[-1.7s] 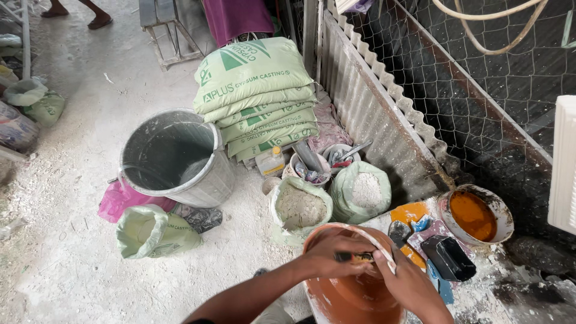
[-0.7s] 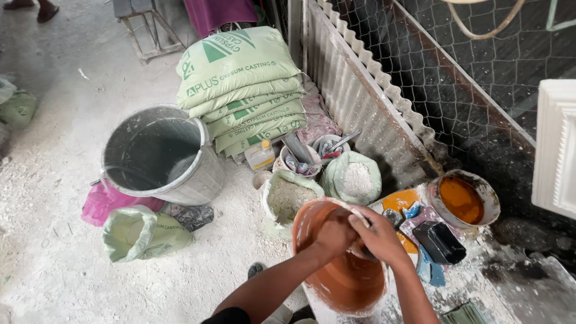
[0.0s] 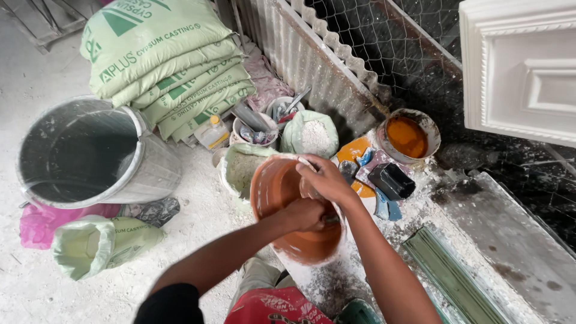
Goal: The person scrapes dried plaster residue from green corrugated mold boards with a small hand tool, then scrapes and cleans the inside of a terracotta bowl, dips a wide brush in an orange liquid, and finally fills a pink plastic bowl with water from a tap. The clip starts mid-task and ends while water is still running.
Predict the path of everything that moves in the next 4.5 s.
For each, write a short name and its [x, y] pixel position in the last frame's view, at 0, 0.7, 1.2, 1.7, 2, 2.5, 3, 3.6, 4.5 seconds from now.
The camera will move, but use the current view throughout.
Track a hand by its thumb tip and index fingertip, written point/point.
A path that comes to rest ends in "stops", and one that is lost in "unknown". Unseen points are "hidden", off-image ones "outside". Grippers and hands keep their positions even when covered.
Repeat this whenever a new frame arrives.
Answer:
terracotta-colored bucket: [299, 209] [293, 207] [292, 212] [293, 219] [294, 221] [298, 221] [293, 211] [301, 207] [311, 245]
wide wooden-handled paintbrush: [326, 219] [297, 211] [295, 229] [311, 228] [300, 242] [319, 240] [310, 222] [297, 188] [397, 137]
left hand: [321, 224]/[322, 214] [293, 209]/[287, 208] [297, 240]/[284, 230] [314, 237]/[305, 245] [322, 236]/[316, 228] [320, 228]/[326, 215] [318, 233]/[322, 225] [295, 196]/[302, 178] [398, 144]/[402, 146]
right hand: [298, 167]/[299, 157] [294, 162]/[295, 154] [292, 168]/[291, 165] [294, 179]/[291, 167] [295, 187]/[293, 174] [293, 186]/[289, 173] [298, 171]/[298, 164] [322, 162]/[318, 156] [347, 269]/[355, 267]

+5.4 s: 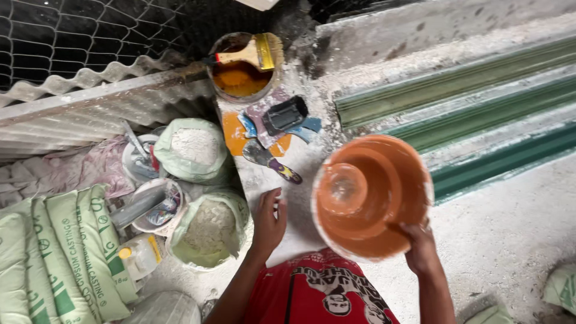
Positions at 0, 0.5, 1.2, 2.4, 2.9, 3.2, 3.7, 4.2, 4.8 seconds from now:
terracotta-colored bucket: [372, 198] [217, 245] [286, 200] outside outside outside outside outside outside
left hand: [281, 203]/[279, 190] [189, 211]/[208, 205] [237, 199]/[236, 186] [567, 295]/[548, 288] outside outside outside outside outside
right hand: [403, 224]/[398, 213] [297, 191]/[276, 191] [355, 179]/[334, 170] outside outside outside outside outside outside

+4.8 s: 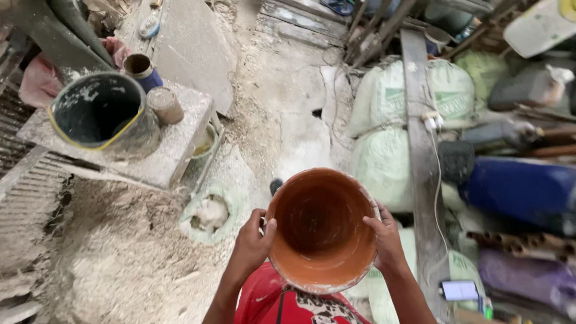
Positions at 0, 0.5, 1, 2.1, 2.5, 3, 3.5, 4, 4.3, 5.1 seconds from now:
terracotta-colored bucket: [322, 230] [359, 44] outside outside outside outside [264, 47] [254, 58] stops
pink plastic water dipper: hidden outside outside outside outside outside outside outside outside [227, 20]
left hand: [274, 220]/[268, 216] [322, 50]/[314, 46] outside outside outside outside [274, 44]/[281, 53] [255, 54]/[260, 61] outside [244, 17]/[245, 21]
right hand: [366, 218]/[367, 199] [393, 71]/[396, 60] outside outside outside outside outside outside outside outside

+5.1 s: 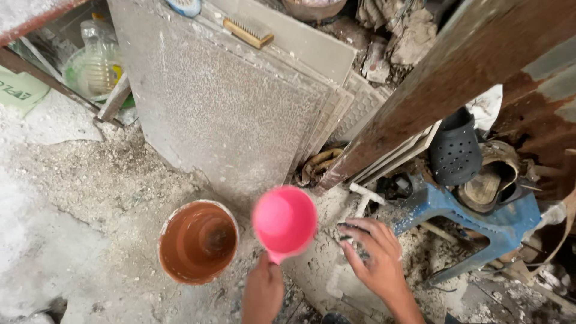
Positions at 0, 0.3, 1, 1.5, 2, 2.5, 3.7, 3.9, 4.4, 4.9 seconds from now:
pink plastic water dipper: [285, 221] [319, 228] [328, 219] [328, 218] [328, 223] [322, 222] [326, 223] stops
left hand: [273, 262]/[278, 263] [306, 260]/[304, 267] [316, 245]/[311, 256] [313, 242]/[307, 255] [313, 247]/[311, 262] stops
right hand: [342, 242]/[342, 229] [343, 221]/[350, 214] [364, 218]/[358, 208] [370, 226]/[356, 211] [370, 228]/[353, 215] [369, 230]/[353, 216] [370, 228]/[353, 213] stops

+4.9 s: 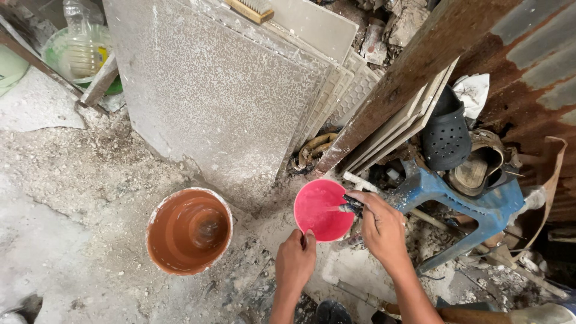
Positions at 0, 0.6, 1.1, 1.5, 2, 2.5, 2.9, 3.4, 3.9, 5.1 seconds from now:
pink plastic water dipper: [324, 210] [321, 209] [321, 209] [319, 209] [317, 209] [316, 210] [315, 209] [315, 209] [313, 209] [311, 213]
left hand: [309, 232]/[308, 248] [309, 231]/[304, 249] [308, 231]/[306, 250] [307, 231]/[304, 250] [306, 232]/[306, 252] [305, 232]/[305, 249] [303, 231]/[303, 251] [303, 230]/[302, 251] [302, 233]/[303, 253] [298, 238]/[299, 253]

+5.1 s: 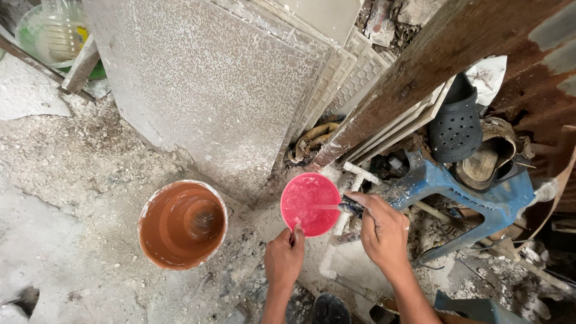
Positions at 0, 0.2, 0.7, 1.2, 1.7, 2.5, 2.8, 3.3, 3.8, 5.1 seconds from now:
pink plastic water dipper: [311, 204] [311, 204] [310, 206] [312, 207] [313, 207] [309, 208] [304, 209] [254, 214] [178, 244] [133, 261]
black tap lever: [353, 202] [353, 202] [354, 203] [356, 200] [357, 200] [350, 205] [351, 205] [341, 201] stops
left hand: [298, 231]/[299, 246] [299, 231]/[299, 246] [296, 230]/[297, 245] [300, 231]/[300, 247] [300, 231]/[300, 247] [296, 233]/[296, 245] [292, 233]/[293, 247] [246, 239]/[246, 258] [182, 270]/[194, 286] [155, 278]/[153, 288]
right hand: [371, 210]/[351, 193] [373, 210]/[351, 192] [373, 208]/[354, 193] [375, 208]/[355, 192] [374, 206]/[355, 191] [373, 211]/[354, 213] [379, 217]/[366, 231] [351, 273]/[348, 273] [238, 239]/[238, 234] [217, 227]/[224, 229]

